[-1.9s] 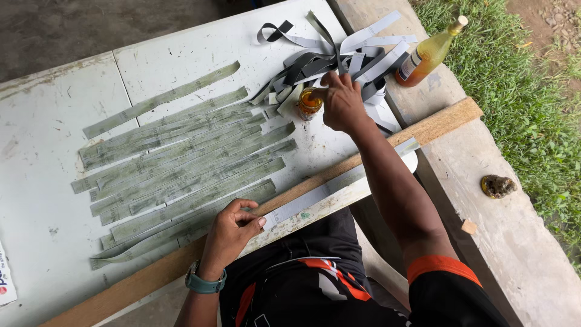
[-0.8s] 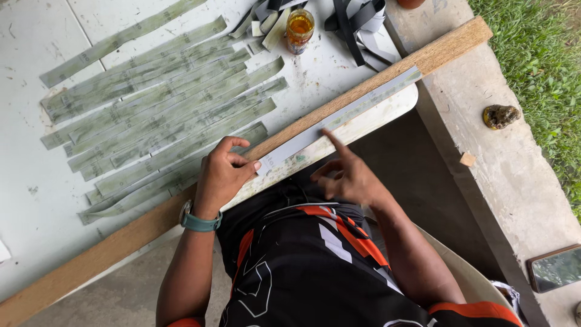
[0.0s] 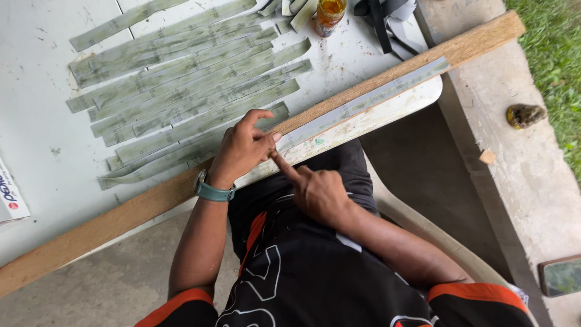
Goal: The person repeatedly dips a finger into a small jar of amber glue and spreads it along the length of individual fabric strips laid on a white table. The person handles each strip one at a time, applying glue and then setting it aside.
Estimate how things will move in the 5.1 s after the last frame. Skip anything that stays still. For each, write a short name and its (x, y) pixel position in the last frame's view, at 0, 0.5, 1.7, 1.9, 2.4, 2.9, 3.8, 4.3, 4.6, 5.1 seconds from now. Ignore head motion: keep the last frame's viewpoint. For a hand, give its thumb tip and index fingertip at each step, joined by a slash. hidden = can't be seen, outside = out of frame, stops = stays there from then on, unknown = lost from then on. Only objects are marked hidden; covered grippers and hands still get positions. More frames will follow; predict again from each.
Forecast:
grey fabric strip: (360, 104) (369, 98) (348, 103) (347, 105) (352, 109) (355, 113) (348, 109) (344, 109) (338, 110) (350, 107)
left hand: (279, 136)/(270, 117) (291, 143)/(283, 130) (268, 143)/(259, 133) (268, 146)/(265, 144) (269, 150)/(259, 125) (273, 155)/(264, 127) (261, 141)/(264, 128) (260, 143)/(261, 132) (265, 147)/(259, 129) (266, 142)/(261, 126)
right hand: (305, 183)/(285, 149) (344, 164)/(345, 131) (347, 12)/(323, 9) (351, 15)/(322, 10) (441, 94)/(450, 32) (422, 122)/(441, 70) (366, 27)/(343, 6) (353, 18)/(324, 15) (396, 80)/(398, 16) (355, 156)/(355, 104)

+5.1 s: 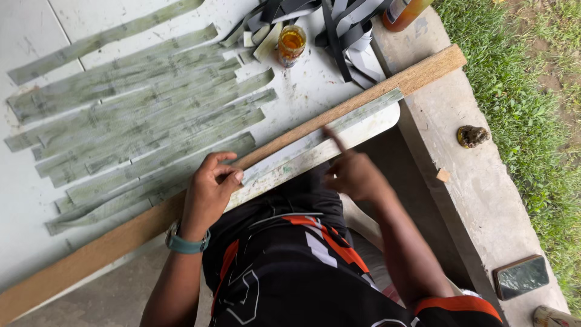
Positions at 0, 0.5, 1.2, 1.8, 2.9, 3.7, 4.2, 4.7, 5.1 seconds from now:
left hand: (241, 171)/(234, 155) (238, 166)/(231, 150) (237, 168)/(228, 151) (233, 165)/(222, 148) (232, 171)/(228, 164) (237, 171)/(230, 160) (230, 176)/(220, 163) (237, 175)/(228, 162) (237, 176)/(227, 165)
right hand: (328, 181)/(326, 131) (308, 63)/(301, 43) (347, 164)/(348, 110) (281, 212)/(270, 152) (274, 198)/(252, 168) (326, 137)/(322, 120) (293, 56)/(288, 39) (348, 169)/(340, 130) (399, 137)/(392, 107)

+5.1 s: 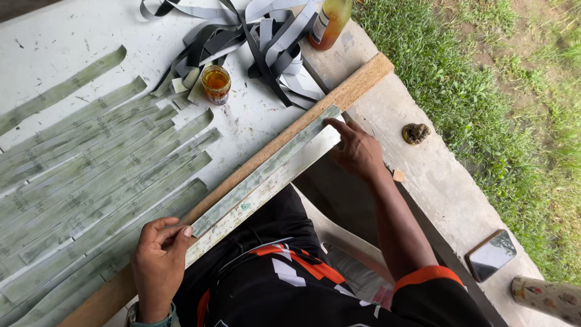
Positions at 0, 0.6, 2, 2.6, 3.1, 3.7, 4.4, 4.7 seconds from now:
grey fabric strip: (268, 169) (265, 170) (28, 172) (80, 202) stops
grey fabric strip with black back: (184, 10) (184, 10) (184, 10) (178, 20) (162, 13) outside (292, 153) (287, 154)
left hand: (187, 231)/(175, 221) (183, 233)/(170, 224) outside outside (186, 250)/(189, 226) (307, 221)/(297, 190) (301, 157)/(292, 130) (269, 194)/(262, 175)
right hand: (342, 148)/(328, 122) (325, 161)/(317, 137) (137, 125)/(96, 87) (154, 43)/outside (156, 12)/outside outside (324, 153)/(306, 87) (337, 130)/(334, 93)

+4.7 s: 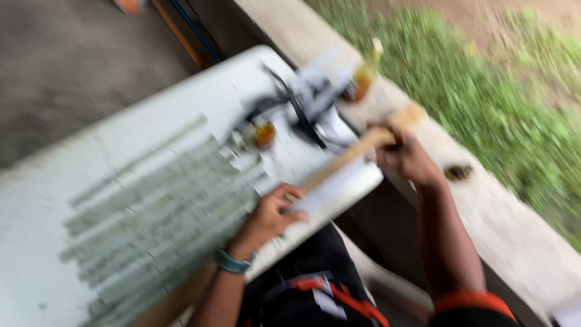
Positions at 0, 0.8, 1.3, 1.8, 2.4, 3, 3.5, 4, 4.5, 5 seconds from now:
grey fabric strip with black back: (336, 186) (311, 190) (304, 198) (295, 200) (311, 200) (311, 200) (296, 200) (302, 194) (307, 190) (303, 196)
left hand: (306, 217)/(302, 200) (256, 233)/(247, 228) (258, 239)/(247, 233) (245, 250)/(238, 237) (251, 253)/(244, 241) (249, 254)/(242, 240) (239, 251)/(234, 239) (240, 246)/(235, 239) (242, 245)/(233, 235) (242, 244)/(229, 234)
right hand: (371, 160)/(369, 127) (380, 131)/(398, 95) (289, 129)/(265, 127) (292, 126)/(267, 131) (389, 192)/(379, 147) (359, 214)/(348, 164) (300, 143)/(275, 126) (290, 128)/(268, 127) (339, 208)/(318, 146) (319, 253)/(308, 199)

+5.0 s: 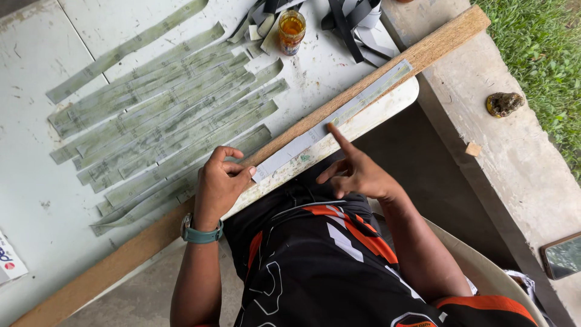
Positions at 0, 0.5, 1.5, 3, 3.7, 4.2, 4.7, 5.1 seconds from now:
grey fabric strip with black back: (332, 122) (329, 121) (332, 134) (329, 136) (325, 133) (323, 135) (327, 134) (329, 126)
left hand: (254, 168)/(239, 156) (252, 167)/(239, 154) (257, 173)/(246, 159) (250, 180)/(243, 165) (243, 175)/(235, 160) (241, 177)/(234, 162) (245, 179)/(233, 165) (250, 175)/(234, 159)
right hand: (336, 185)/(330, 128) (298, 217)/(281, 159) (430, 95)/(411, 76) (401, 128)/(392, 92) (317, 39)/(292, 34) (396, 108)/(397, 35) (373, 152)/(371, 93) (334, 174)/(323, 121)

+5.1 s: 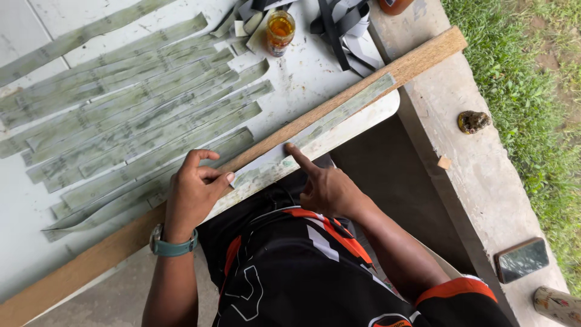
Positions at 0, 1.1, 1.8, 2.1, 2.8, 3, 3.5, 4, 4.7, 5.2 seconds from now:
left hand: (232, 176)/(216, 159) (230, 177)/(216, 160) (225, 173)/(208, 157) (218, 170)/(203, 155) (209, 162)/(195, 149) (209, 163)/(199, 152) (204, 161)/(193, 151) (206, 163)/(193, 153) (241, 181)/(229, 162) (232, 199)/(219, 159)
right hand: (318, 179)/(310, 126) (294, 40)/(279, 21) (291, 196)/(292, 135) (272, 210)/(265, 150) (262, 186)/(252, 169) (297, 44)/(294, 26) (287, 42)/(284, 14) (291, 196)/(285, 137) (284, 191)/(268, 147) (263, 187)/(233, 166)

